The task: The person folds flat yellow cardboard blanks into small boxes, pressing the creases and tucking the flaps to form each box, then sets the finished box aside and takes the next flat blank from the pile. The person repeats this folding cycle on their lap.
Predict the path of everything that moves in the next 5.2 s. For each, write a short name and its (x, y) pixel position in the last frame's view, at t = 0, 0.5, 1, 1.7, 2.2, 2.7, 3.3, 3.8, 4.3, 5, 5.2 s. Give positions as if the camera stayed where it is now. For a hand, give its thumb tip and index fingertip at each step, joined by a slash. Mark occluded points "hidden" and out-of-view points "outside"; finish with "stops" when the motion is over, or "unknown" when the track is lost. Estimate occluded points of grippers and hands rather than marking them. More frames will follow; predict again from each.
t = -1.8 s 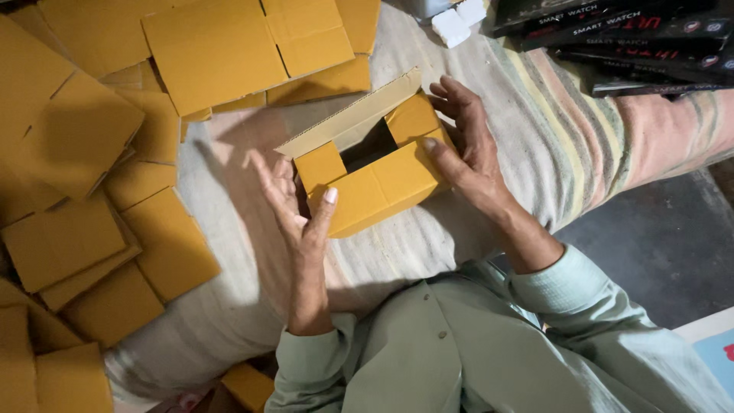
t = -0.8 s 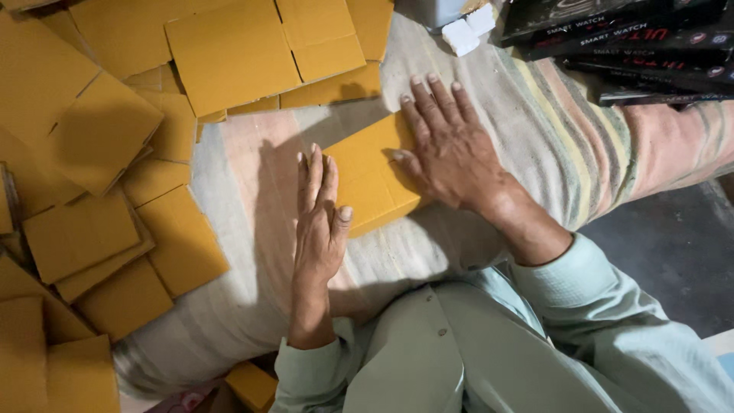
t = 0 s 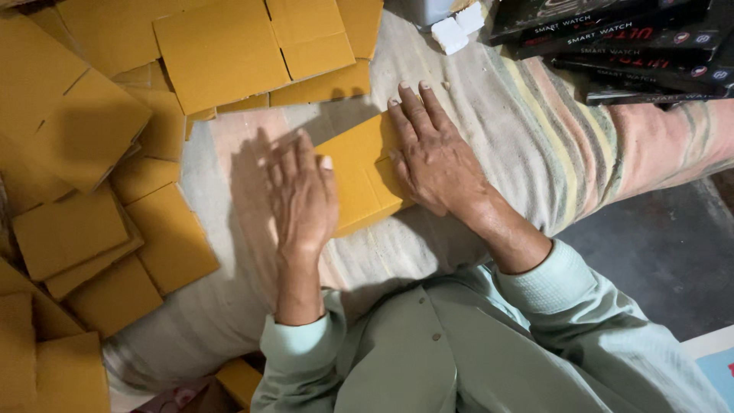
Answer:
small yellow cardboard box: (376, 172) (353, 204) (371, 197) (369, 210) (349, 188) (349, 198) (361, 225) (361, 241) (332, 221) (347, 231) (364, 235)
left hand: (328, 162)/(299, 134) (356, 190)/(338, 150) (361, 178)/(349, 159) (336, 199)/(334, 188) (321, 177)/(317, 164) (322, 185)/(314, 174) (336, 208)/(326, 186) (365, 287)/(331, 233) (334, 279)/(289, 226) (345, 264)/(315, 227) (365, 274)/(334, 229)
right hand: (399, 159)/(400, 104) (378, 186)/(378, 136) (384, 184)/(384, 138) (345, 196)/(349, 183) (325, 174)/(334, 160) (337, 174)/(348, 164) (353, 211)/(355, 175) (375, 275)/(377, 202) (389, 247)/(368, 189) (378, 247)/(362, 205) (382, 254)/(363, 216)

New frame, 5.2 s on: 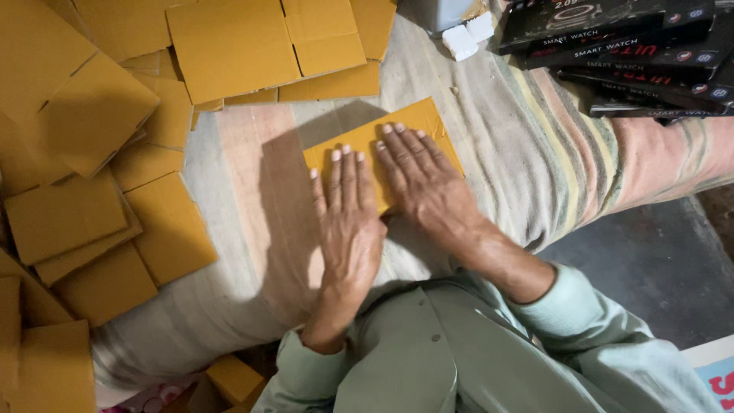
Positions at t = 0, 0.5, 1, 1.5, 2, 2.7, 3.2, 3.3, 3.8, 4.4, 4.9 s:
small yellow cardboard box: (383, 163) (380, 161) (373, 159) (381, 169) (373, 167) (362, 142) (353, 113) (357, 119) (356, 156) (364, 171) (364, 165)
left hand: (381, 211)/(354, 153) (377, 204)/(354, 147) (368, 181)/(343, 143) (367, 181)/(340, 145) (359, 167)/(335, 131) (317, 138)/(286, 126) (328, 173)/(301, 140) (333, 173)/(289, 134) (315, 177)/(311, 155) (333, 196)/(316, 162) (318, 179)/(321, 148)
right hand: (401, 184)/(384, 139) (391, 186)/(374, 141) (374, 176)/(375, 127) (380, 172)/(388, 121) (379, 154)/(386, 109) (387, 98)/(415, 63) (406, 142)/(420, 55) (411, 160)/(419, 62) (408, 152)/(406, 141) (407, 160)/(393, 140) (381, 157)/(401, 109)

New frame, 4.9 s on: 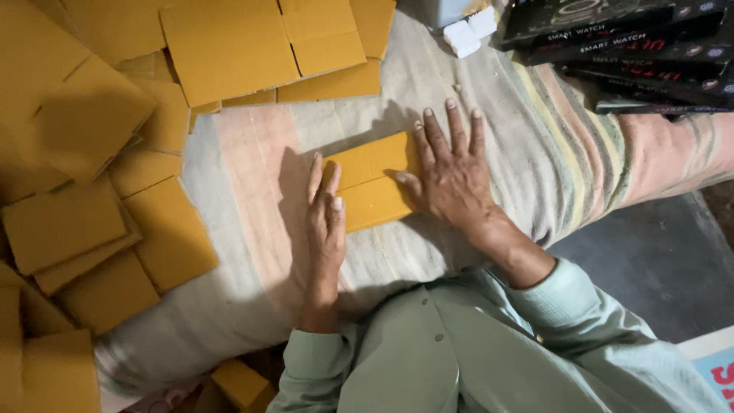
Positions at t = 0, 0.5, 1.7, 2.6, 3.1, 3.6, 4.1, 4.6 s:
small yellow cardboard box: (381, 180) (398, 173) (398, 181) (395, 179) (392, 182) (396, 183) (397, 187) (390, 182)
left hand: (336, 196)/(338, 163) (325, 211)/(318, 166) (389, 153)/(379, 151) (396, 141)/(382, 146) (413, 140)/(400, 143) (386, 151)/(372, 155) (359, 160)/(349, 167) (349, 158)/(345, 163)
right hand: (398, 172)/(418, 123) (319, 212)/(319, 159) (434, 151)/(438, 116) (437, 149)/(440, 114) (440, 148)/(442, 116) (441, 151)/(441, 119) (423, 158)/(425, 126) (373, 163)/(384, 155)

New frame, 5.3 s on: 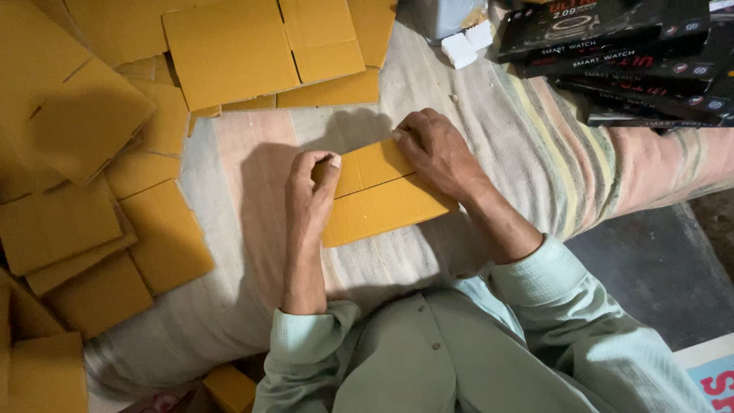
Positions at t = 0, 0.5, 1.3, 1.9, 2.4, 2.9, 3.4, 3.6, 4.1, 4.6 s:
small yellow cardboard box: (381, 190) (382, 210) (374, 191) (381, 199) (375, 180) (383, 173) (385, 182) (374, 183) stops
left hand: (335, 162)/(332, 160) (348, 183)/(337, 174) (396, 234)/(363, 189) (363, 209)/(334, 179) (359, 195)/(330, 163) (332, 197)/(319, 162) (368, 162)/(354, 149) (328, 174)/(306, 153) (333, 168)/(304, 144) (350, 165)/(336, 147)
right hand: (401, 136)/(404, 134) (398, 168)/(403, 157) (401, 210)/(394, 184) (413, 205)/(422, 163) (387, 173)/(412, 126) (337, 186)/(338, 140) (373, 157)/(384, 123) (408, 140)/(423, 101) (410, 133)/(426, 94) (393, 144)/(412, 103)

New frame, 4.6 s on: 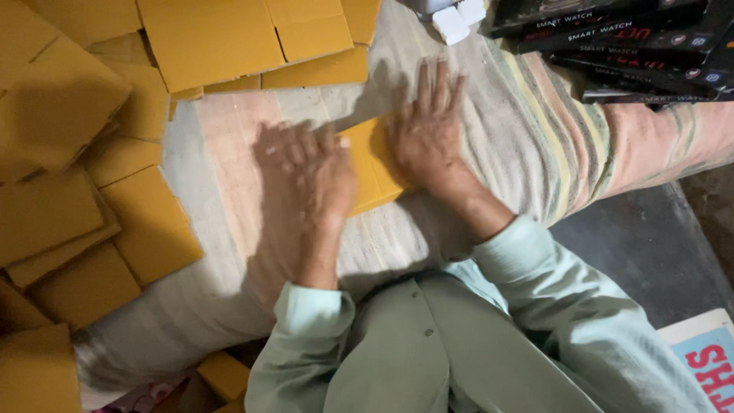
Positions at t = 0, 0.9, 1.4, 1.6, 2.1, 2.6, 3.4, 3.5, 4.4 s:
left hand: (343, 142)/(328, 124) (332, 146)/(329, 139) (345, 143)/(335, 144) (336, 143)/(329, 142) (329, 134)/(325, 135) (342, 145)/(330, 133) (354, 162)/(330, 134) (348, 165)/(332, 133) (343, 160)/(329, 131)
right hand: (385, 120)/(403, 78) (376, 134)/(383, 120) (359, 143)/(374, 120) (372, 133)/(382, 116) (379, 115)/(392, 115) (385, 131)/(404, 113) (400, 143)/(400, 109) stops

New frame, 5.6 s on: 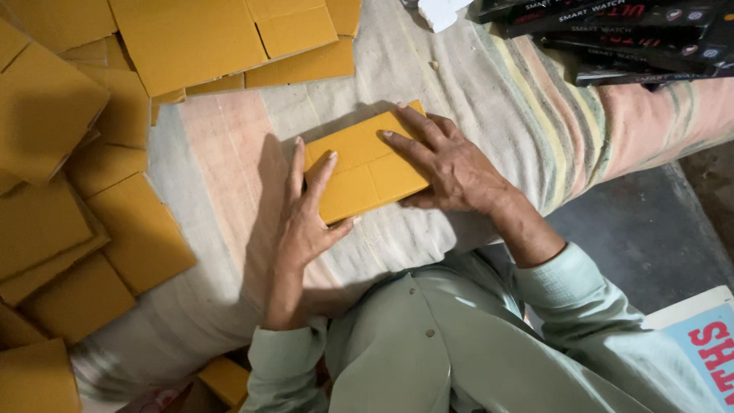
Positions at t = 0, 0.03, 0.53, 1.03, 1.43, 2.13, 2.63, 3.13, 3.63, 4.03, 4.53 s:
small yellow cardboard box: (368, 162) (369, 163) (369, 182) (347, 160) (344, 147) (350, 133) (348, 141) (356, 138) (352, 140) (351, 144) (348, 146)
left hand: (357, 221)/(331, 152) (355, 220)/(329, 151) (348, 217)/(323, 172) (263, 154)/(287, 164) (269, 138)/(285, 142) (298, 129)/(273, 117) (298, 140)/(276, 125) (290, 147)/(266, 125) (358, 112)/(334, 89) (330, 103)/(320, 106) (305, 104)/(302, 114)
right hand: (402, 206)/(383, 129) (408, 205)/(385, 129) (402, 201)/(409, 112) (359, 82)/(389, 67) (338, 69)/(362, 81) (316, 103)/(340, 77) (371, 92)/(383, 51) (302, 147)/(303, 109) (360, 112)/(371, 68) (371, 110)/(379, 82) (377, 106)/(380, 84)

